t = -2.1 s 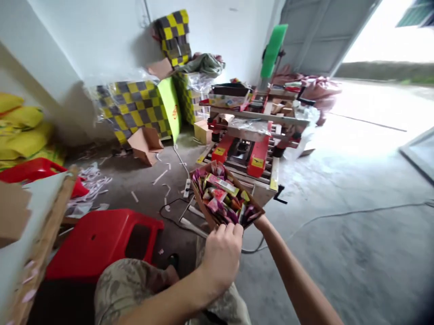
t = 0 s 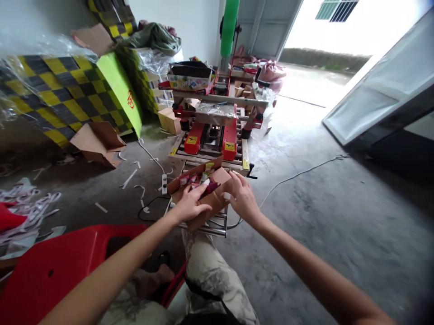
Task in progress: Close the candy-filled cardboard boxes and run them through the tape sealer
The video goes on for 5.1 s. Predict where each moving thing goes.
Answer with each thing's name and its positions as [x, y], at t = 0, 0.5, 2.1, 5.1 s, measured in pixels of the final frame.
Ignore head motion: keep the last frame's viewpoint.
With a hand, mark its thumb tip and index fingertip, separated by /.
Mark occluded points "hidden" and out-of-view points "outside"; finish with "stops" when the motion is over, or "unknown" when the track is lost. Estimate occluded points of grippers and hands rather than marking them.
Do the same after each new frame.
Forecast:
candy-filled cardboard box: [201, 192] [210, 193] [212, 193] hidden
left hand: [211, 204]/[210, 181] [184, 188]/[171, 164] [197, 171]/[204, 168] unknown
right hand: [223, 189]/[227, 171] [205, 186]/[211, 171] [201, 180]/[202, 181] unknown

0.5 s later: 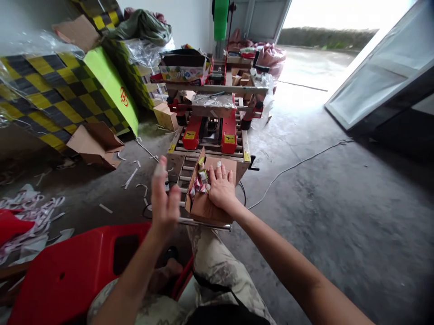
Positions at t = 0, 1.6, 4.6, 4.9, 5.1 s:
left hand: [184, 188]/[169, 164] [197, 168]/[204, 165] unknown
right hand: [207, 183]/[212, 167] [202, 177]/[203, 178] unknown

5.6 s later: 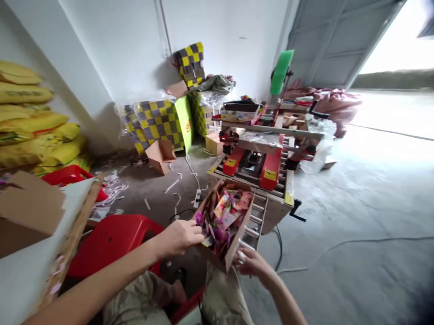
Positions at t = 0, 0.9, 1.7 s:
left hand: [192, 236]/[195, 241] [218, 221]/[226, 207] [201, 202]/[204, 190]
right hand: [239, 248]/[237, 254] [230, 193]/[232, 200] [218, 220]/[226, 204]

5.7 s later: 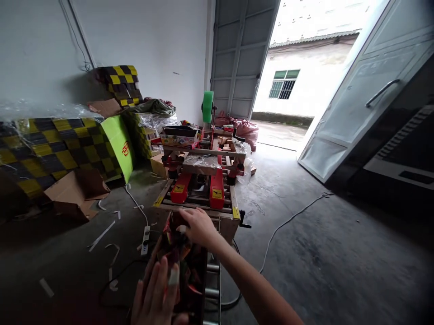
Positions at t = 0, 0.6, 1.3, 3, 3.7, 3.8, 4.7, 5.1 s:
candy-filled cardboard box: [180, 266] [169, 283] [170, 278] hidden hidden hidden hidden hidden
candy-filled cardboard box: hidden hidden hidden hidden outside [151, 316] [188, 251] [190, 279]
right hand: [180, 224]/[179, 211] [161, 230]/[164, 236] [172, 272]/[176, 247] unknown

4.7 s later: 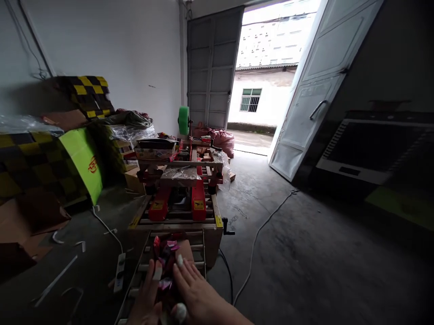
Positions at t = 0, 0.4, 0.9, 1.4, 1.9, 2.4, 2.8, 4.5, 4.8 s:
candy-filled cardboard box: [170, 275] [172, 308] [176, 309] [171, 297] [179, 302] [173, 310] outside hidden hidden
right hand: [176, 309]/[175, 265] [177, 314]/[173, 266] [194, 279]/[193, 245] outside [164, 308]/[161, 277] [186, 308]/[176, 291] [186, 289]/[186, 263] unknown

